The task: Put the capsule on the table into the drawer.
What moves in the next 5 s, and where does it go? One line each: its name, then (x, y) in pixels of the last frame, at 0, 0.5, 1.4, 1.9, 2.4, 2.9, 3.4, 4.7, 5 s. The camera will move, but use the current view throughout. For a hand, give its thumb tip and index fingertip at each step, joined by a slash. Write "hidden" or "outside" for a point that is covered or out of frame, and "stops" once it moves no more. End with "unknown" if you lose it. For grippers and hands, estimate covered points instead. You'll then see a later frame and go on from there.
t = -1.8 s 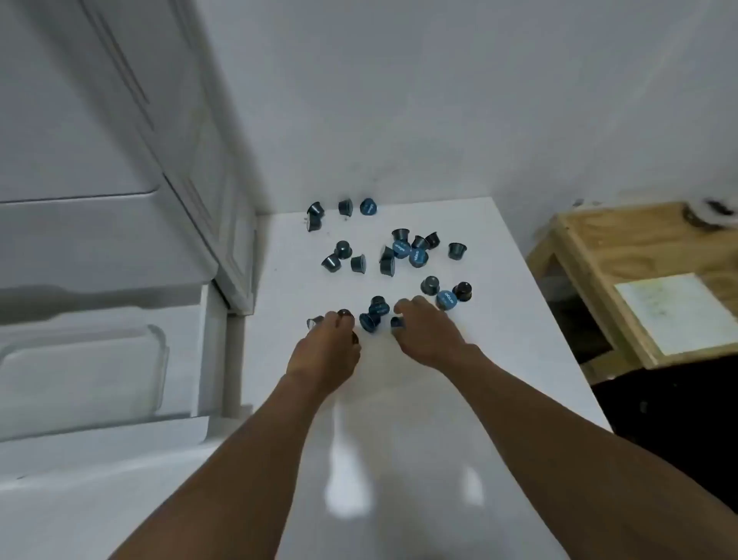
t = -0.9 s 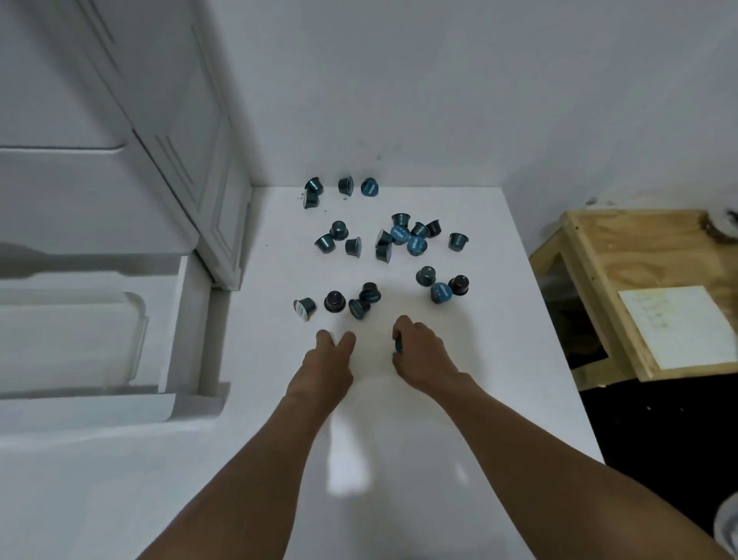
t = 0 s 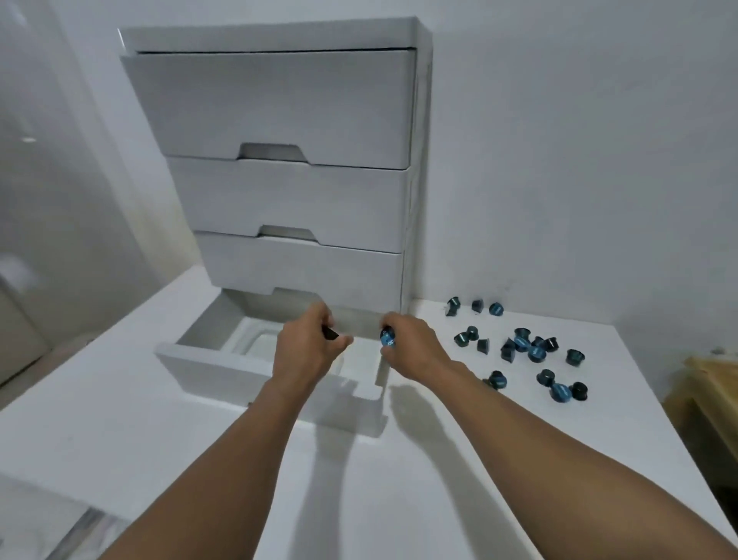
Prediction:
blue coffee capsule: (330, 333) (246, 323) (247, 348) (247, 370) (242, 372) stops
blue coffee capsule: (387, 336) (314, 333) (273, 356) (268, 369) (257, 374) stops
left hand: (352, 338)/(327, 330) (252, 334)/(246, 328) (245, 354)/(255, 346) (243, 372)/(256, 365) (238, 374)/(248, 368) (250, 351)/(256, 342) (340, 321)/(343, 306) (446, 383)/(440, 370) (448, 368)/(443, 364)
right hand: (394, 345)/(384, 334) (313, 341)/(314, 324) (270, 357)/(272, 351) (264, 371)/(265, 364) (253, 371)/(255, 373) (270, 359)/(281, 355) (375, 337)/(392, 325) (467, 377)/(462, 368) (469, 371)/(470, 368)

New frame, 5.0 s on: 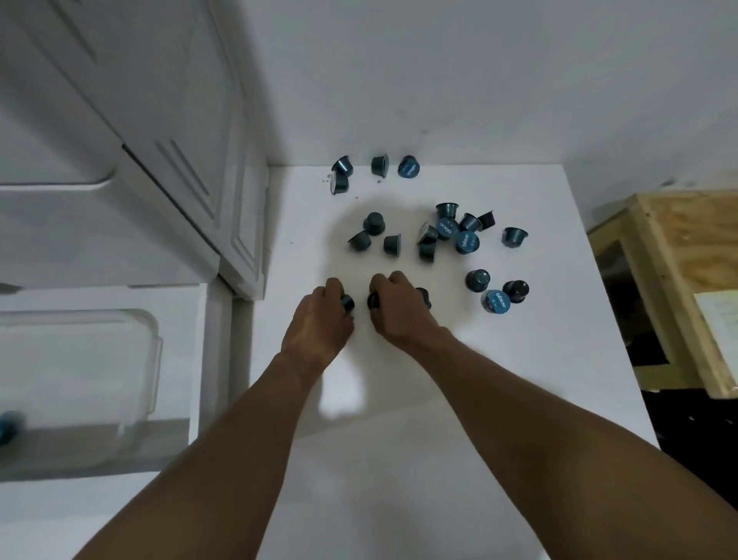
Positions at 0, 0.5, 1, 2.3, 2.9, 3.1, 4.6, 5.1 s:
dark capsule with white lid: (346, 304) (344, 313) (251, 421) outside (50, 404) (52, 417) hidden hidden
black capsule with blue lid: (374, 301) (394, 322) (344, 427) (29, 396) (60, 400) (64, 417) hidden hidden
left hand: (346, 308)/(337, 302) (348, 328)/(346, 295) (248, 452)/(245, 398) outside (27, 410)/(44, 390) (27, 419)/(45, 402) (35, 380)/(50, 323) (387, 468)/(385, 420)
right hand: (377, 306)/(378, 299) (396, 332)/(393, 315) (341, 427)/(347, 387) (44, 408)/(46, 374) (58, 403)/(69, 384) (71, 413)/(72, 405) (132, 392)/(182, 345) (473, 474)/(483, 422)

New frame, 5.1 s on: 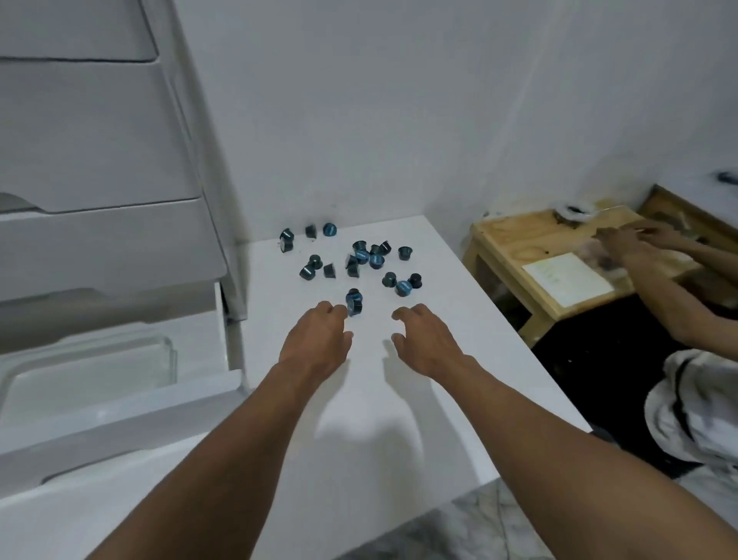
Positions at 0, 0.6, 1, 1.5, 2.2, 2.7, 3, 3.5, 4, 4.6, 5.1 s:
teal capsule with blue lid: (354, 307) (354, 307) (353, 304) (335, 303) (332, 295) (244, 358) (100, 382) (4, 392) (74, 368) (124, 384) (128, 412)
teal capsule with blue lid: (354, 297) (354, 297) (357, 294) (359, 293) (368, 288) (305, 344) (189, 351) (91, 365) (131, 364) (141, 378) (146, 398)
left hand: (346, 329)/(340, 313) (358, 302)/(348, 293) (358, 301)/(348, 298) (341, 305)/(328, 298) (343, 303)/(330, 282) (240, 375)/(241, 342) (85, 409)/(96, 365) (6, 405)/(3, 368) (67, 380)/(73, 355) (118, 392)/(127, 374) (119, 394)/(134, 391)
right hand: (396, 334)/(395, 312) (375, 288)/(366, 277) (357, 293)/(351, 289) (362, 298)/(355, 290) (371, 295)/(372, 289) (313, 355)/(289, 332) (191, 360)/(175, 344) (87, 376)/(79, 354) (130, 373)/(130, 358) (140, 382)/(137, 368) (154, 382)/(140, 391)

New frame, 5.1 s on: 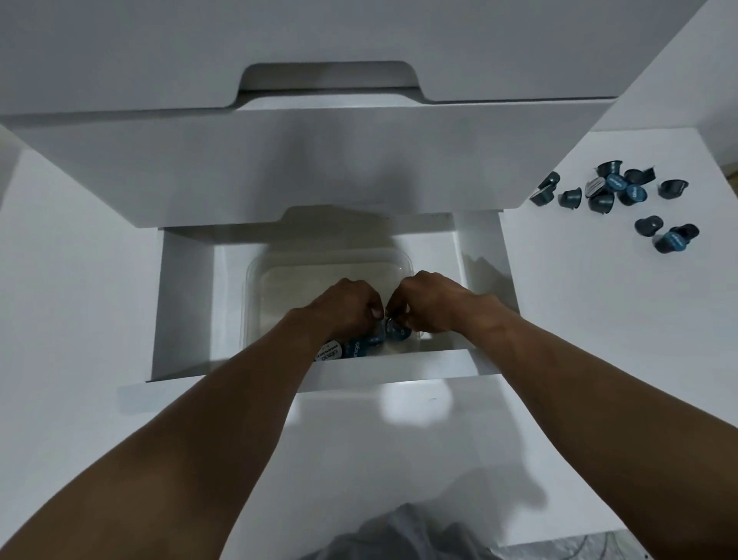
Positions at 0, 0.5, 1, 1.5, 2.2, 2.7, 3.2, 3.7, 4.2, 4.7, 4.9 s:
bright blue-lidded capsule: (671, 241) (671, 241) (671, 241) (671, 241) (671, 241) (671, 241) (676, 242) (663, 255) outside outside outside
black capsule with blue lid: (687, 232) (687, 232) (687, 232) (687, 232) (687, 232) (687, 232) (689, 234) (691, 246) outside outside outside
left hand: (372, 319)/(381, 317) (371, 337)/(373, 327) (333, 284)/(321, 263) (509, 393)/(486, 345) outside outside (692, 246)/(681, 222) (678, 259)/(669, 236) outside outside outside
right hand: (407, 315)/(387, 318) (400, 333)/(390, 328) (431, 279)/(433, 255) (629, 397)/(643, 347) outside outside (712, 237)/(696, 214) (699, 251)/(700, 244) outside outside outside

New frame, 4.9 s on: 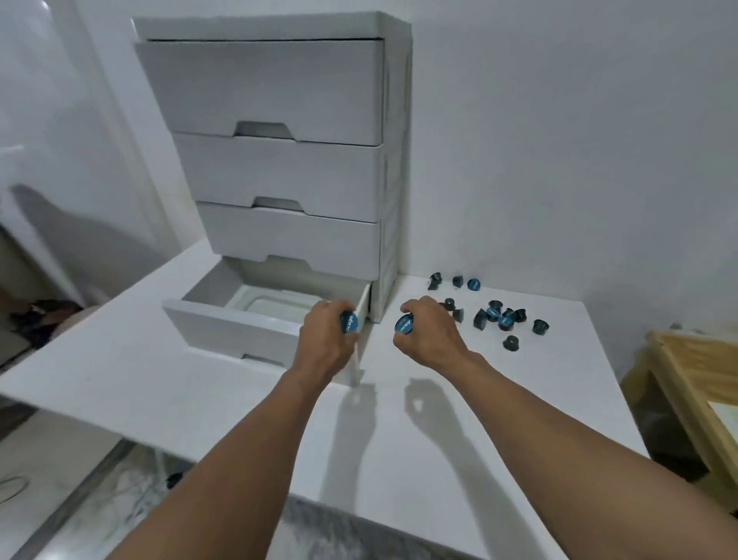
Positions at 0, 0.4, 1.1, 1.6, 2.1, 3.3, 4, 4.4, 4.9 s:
bright blue-lidded capsule: (348, 322) (238, 302) (236, 284) (248, 309) (245, 310) (240, 316) stops
black capsule with blue lid: (405, 324) (289, 305) (277, 290) (267, 316) (259, 316) (253, 319) stops
left hand: (357, 332)/(353, 311) (248, 313)/(245, 290) (235, 290)/(243, 280) (247, 310)/(255, 307) (241, 314)/(250, 308) (254, 287)/(259, 281) (403, 326)/(407, 315) (482, 314)/(486, 304) (511, 336)/(510, 324)
right hand: (400, 334)/(402, 318) (280, 315)/(290, 299) (277, 297)/(275, 286) (262, 318)/(269, 311) (256, 320)/(262, 312) (274, 293)/(284, 292) (441, 351)/(455, 345) (524, 336)/(535, 331) (537, 328)/(541, 325)

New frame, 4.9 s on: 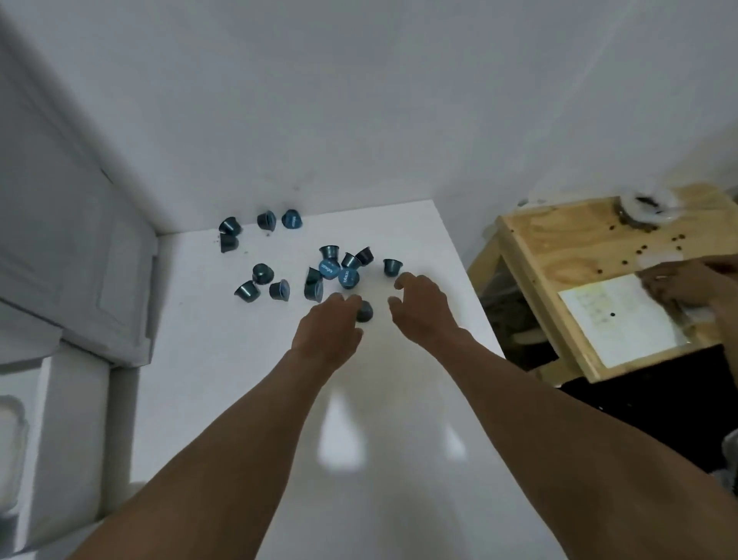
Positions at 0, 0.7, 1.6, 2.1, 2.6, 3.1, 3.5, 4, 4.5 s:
dark green capsule with white lid: (363, 311) (370, 317) (167, 460) outside outside outside outside outside outside
teal capsule with blue lid: (392, 267) (393, 292) (295, 405) (3, 500) outside outside outside outside outside
left hand: (362, 326)/(357, 302) (377, 320)/(366, 302) (186, 454)/(156, 461) outside outside outside outside outside outside
right hand: (393, 297)/(398, 283) (396, 297)/(394, 288) (302, 443)/(295, 406) outside outside outside outside outside outside

